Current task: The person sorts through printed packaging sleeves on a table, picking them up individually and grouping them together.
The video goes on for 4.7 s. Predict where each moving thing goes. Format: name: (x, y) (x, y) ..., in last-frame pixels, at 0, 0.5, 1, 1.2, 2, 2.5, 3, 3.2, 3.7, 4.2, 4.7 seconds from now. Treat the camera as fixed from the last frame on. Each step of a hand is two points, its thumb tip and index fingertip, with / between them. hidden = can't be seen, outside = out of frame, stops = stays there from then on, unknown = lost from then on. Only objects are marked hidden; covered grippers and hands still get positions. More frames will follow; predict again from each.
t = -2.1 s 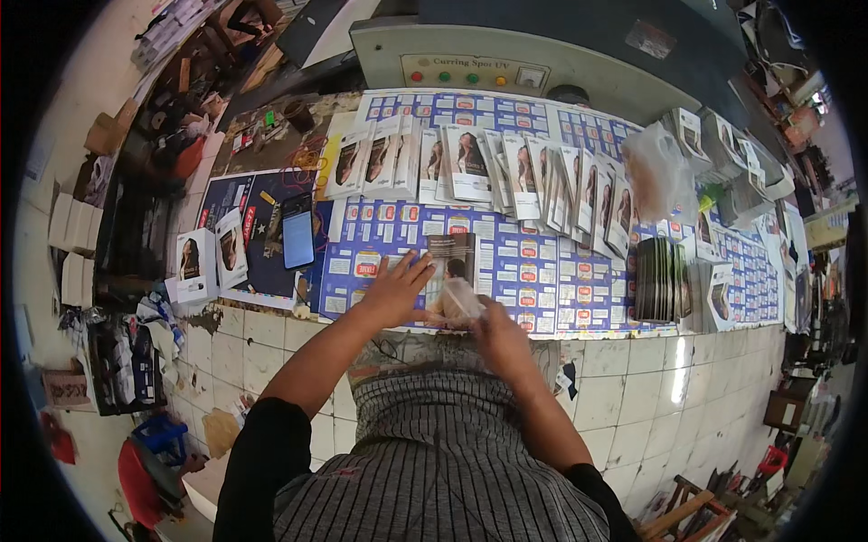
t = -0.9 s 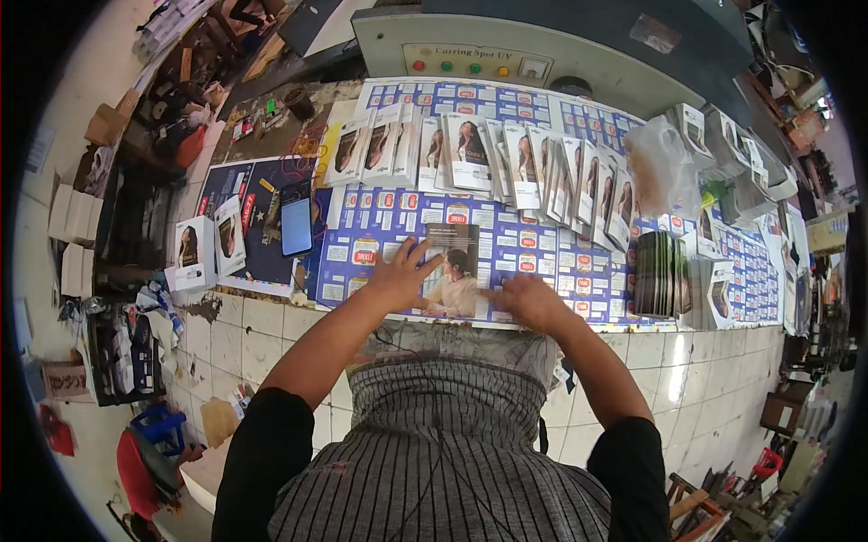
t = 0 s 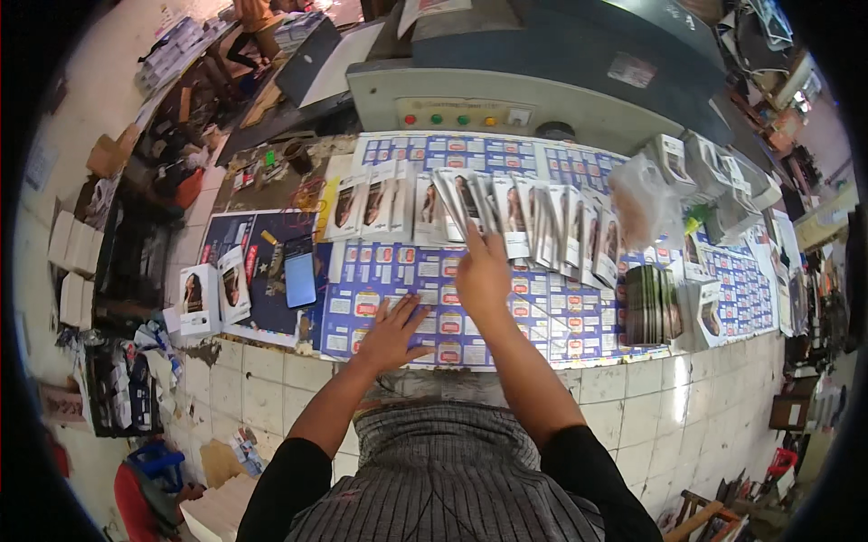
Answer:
printed headphone packaging sleeve: (469, 206) (449, 212) stops
printed headphone packaging sleeve: hidden hidden (645, 291) (637, 295) (436, 320) (433, 325) (441, 327) (439, 322) (416, 312) (435, 318) (447, 322)
left hand: (429, 348)/(424, 305) (423, 341)/(417, 304) (415, 340)/(409, 305) (417, 334)/(412, 303) (429, 338)/(442, 337) (422, 336)/(442, 330) (419, 343)/(444, 328) (394, 323)/(377, 305) (405, 326)/(416, 313) (413, 335)/(429, 321) (407, 319)/(421, 302)
right hand: (467, 255)/(469, 222) (660, 270)/(683, 274) (627, 309)/(638, 302) (621, 320)/(632, 310) (454, 351)/(468, 312) (462, 334)/(468, 316) (466, 343)/(468, 314) (463, 337)/(467, 307) (446, 348)/(443, 318) (459, 331)/(465, 313) (463, 330)/(459, 317)

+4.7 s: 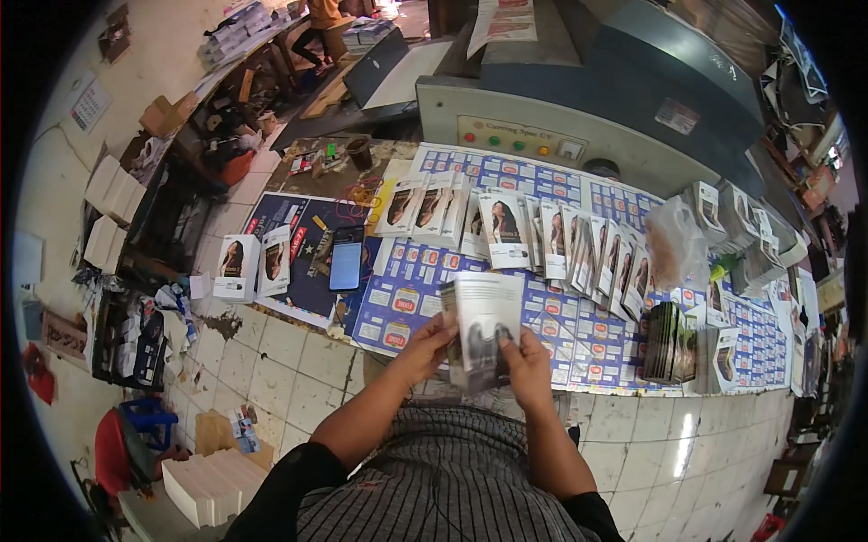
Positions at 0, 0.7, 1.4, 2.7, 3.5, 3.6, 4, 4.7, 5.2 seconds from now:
left hand: (449, 319)/(463, 307) (490, 349)/(498, 322) (442, 335)/(449, 308) (444, 354)/(452, 309) (437, 352)/(454, 311) (437, 353)/(457, 314) stops
right hand: (500, 337)/(498, 325) (535, 334)/(525, 329) (477, 340)/(483, 313) (457, 342)/(467, 312) (554, 349)/(571, 330) (542, 345)/(559, 323) (513, 332)/(518, 309) (517, 306)/(518, 281) (532, 372)/(523, 350)

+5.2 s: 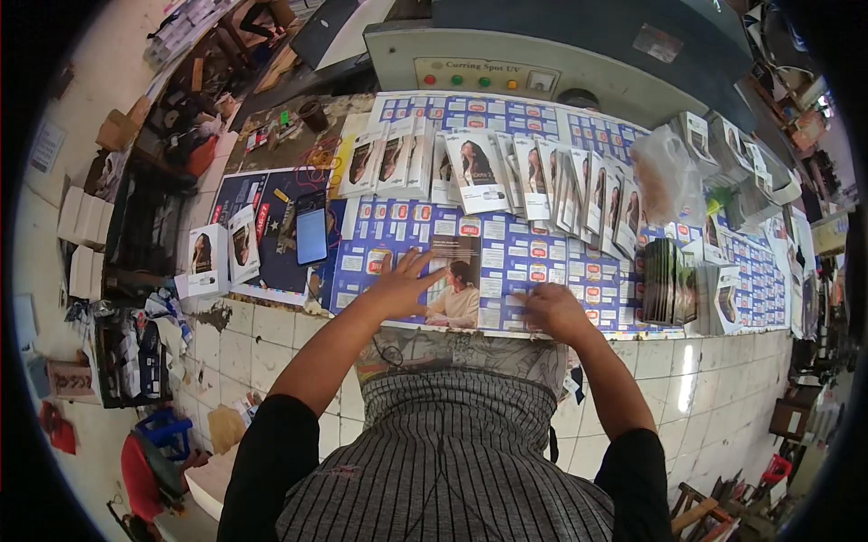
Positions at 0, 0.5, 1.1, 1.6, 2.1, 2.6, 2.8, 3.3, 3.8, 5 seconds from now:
printed headphone packaging sleeve: (454, 280) (449, 276) (482, 190) stops
printed headphone packaging sleeve: hidden hidden hidden (633, 274) (474, 280) (456, 319) (462, 299) (455, 280) (448, 269) (478, 287)
left hand: (423, 313)/(441, 269) (426, 311)/(430, 268) (426, 311)/(424, 266) (458, 317)/(457, 282) (474, 319)/(467, 290) (446, 308)/(451, 293) (446, 290)/(446, 261) (443, 295)/(455, 291) (439, 295)/(453, 288) (474, 308)/(478, 280)
right hand: (525, 322)/(512, 299) (459, 304)/(466, 292) (548, 219)/(576, 204) (602, 297)/(611, 274) (457, 314)/(474, 272) (484, 297)/(497, 259) (484, 306)/(485, 276) (473, 301)/(490, 262) (469, 306)/(472, 278) (516, 287)/(516, 277)

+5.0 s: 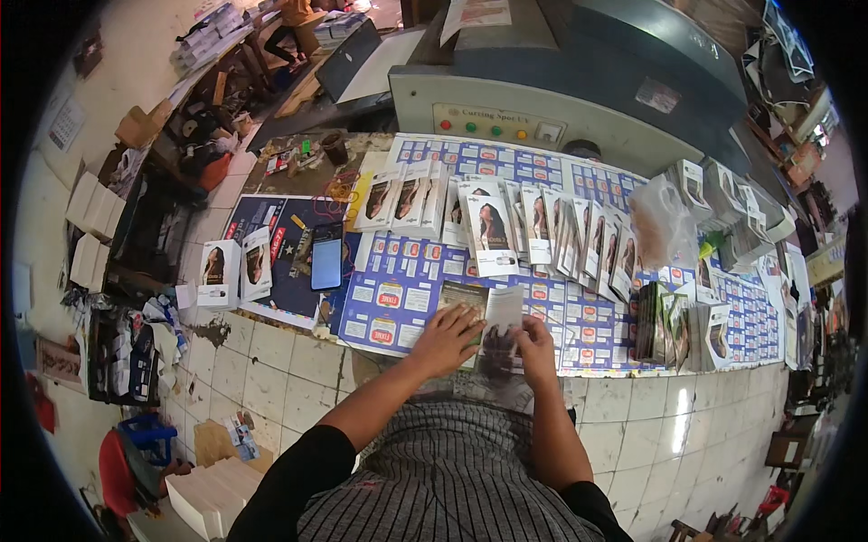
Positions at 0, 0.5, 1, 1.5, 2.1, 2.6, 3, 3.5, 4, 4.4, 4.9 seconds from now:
printed headphone packaging sleeve: (483, 325) (467, 324) (453, 314) stops
left hand: (478, 345)/(483, 319) (445, 328)/(449, 299) (435, 339)/(437, 301) (437, 343)/(439, 304) (436, 343)/(438, 304) (434, 343)/(437, 305) (434, 345)/(436, 305) (432, 345)/(450, 311) stops
right hand: (519, 327)/(519, 318) (470, 334)/(479, 306) (450, 333)/(468, 300) (452, 332)/(474, 299) (451, 331)/(473, 298) (451, 329)/(473, 298) (496, 325)/(516, 300) (493, 345)/(499, 316) (510, 298)/(509, 274) (514, 357)/(498, 338) (481, 342)/(497, 323)

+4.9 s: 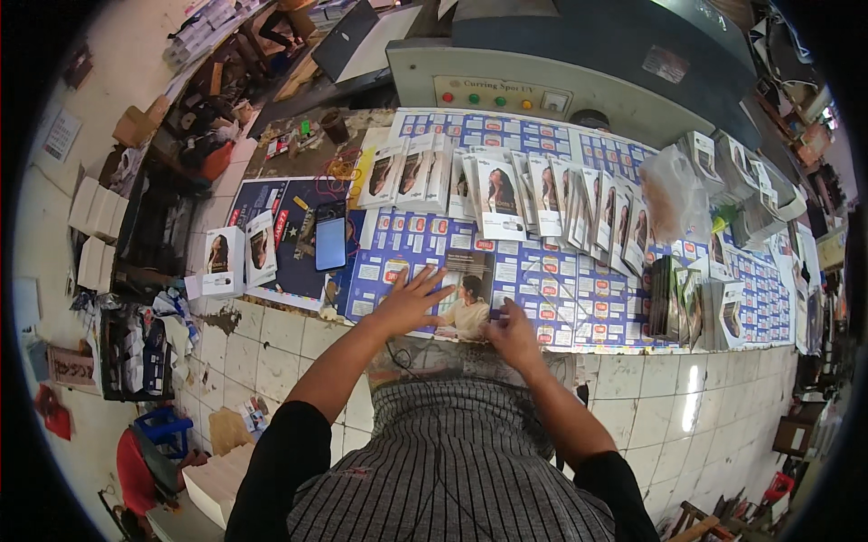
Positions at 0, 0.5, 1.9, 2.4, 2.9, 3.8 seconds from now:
printed headphone packaging sleeve: (467, 294) (493, 215) (505, 198) stops
printed headphone packaging sleeve: hidden hidden (510, 300) (488, 283) (482, 278) (476, 284)
left hand: (441, 320)/(452, 284) (444, 316)/(444, 275) (498, 302)/(508, 295) (475, 296)/(477, 279) (471, 300)/(484, 296) (458, 295)/(475, 296)
right hand: (492, 318)/(507, 297) (509, 266)/(508, 244) (538, 292)/(546, 272) (510, 305)/(516, 277) (497, 301)/(520, 268) (492, 298)/(513, 265)

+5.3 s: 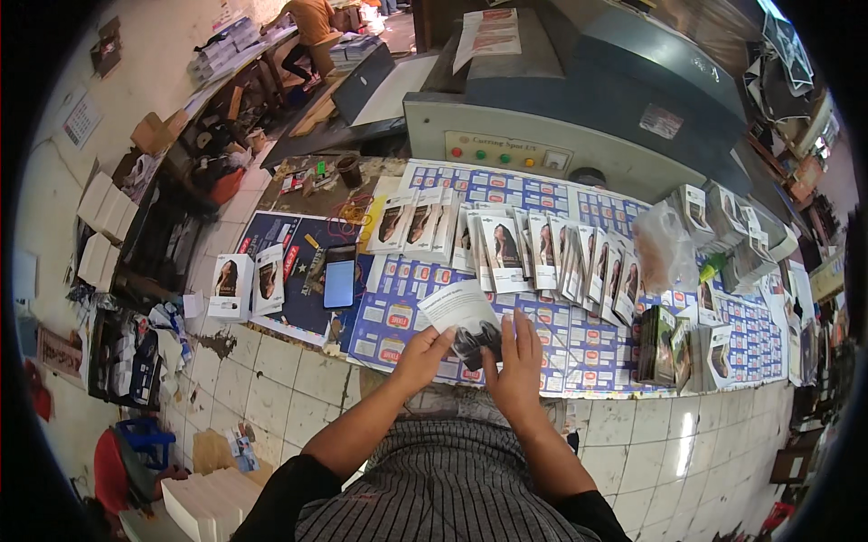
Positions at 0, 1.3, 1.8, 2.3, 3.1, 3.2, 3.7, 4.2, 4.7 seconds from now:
printed headphone packaging sleeve: (464, 322) (458, 330) (471, 339) (482, 343) (468, 342) (467, 341) (459, 340) stops
left hand: (451, 328)/(461, 326) (426, 332)/(455, 334) (443, 330)/(442, 324) (458, 350)/(470, 326) (468, 367)/(474, 331) (457, 357)/(465, 326) (432, 346)/(437, 321) (439, 364)/(440, 323) unknown
right hand: (491, 347)/(508, 313) (484, 350)/(488, 345) (505, 340)/(514, 334) (515, 341)/(525, 330) (484, 353)/(488, 331) (477, 353)/(483, 325) (465, 354)/(469, 326) unknown

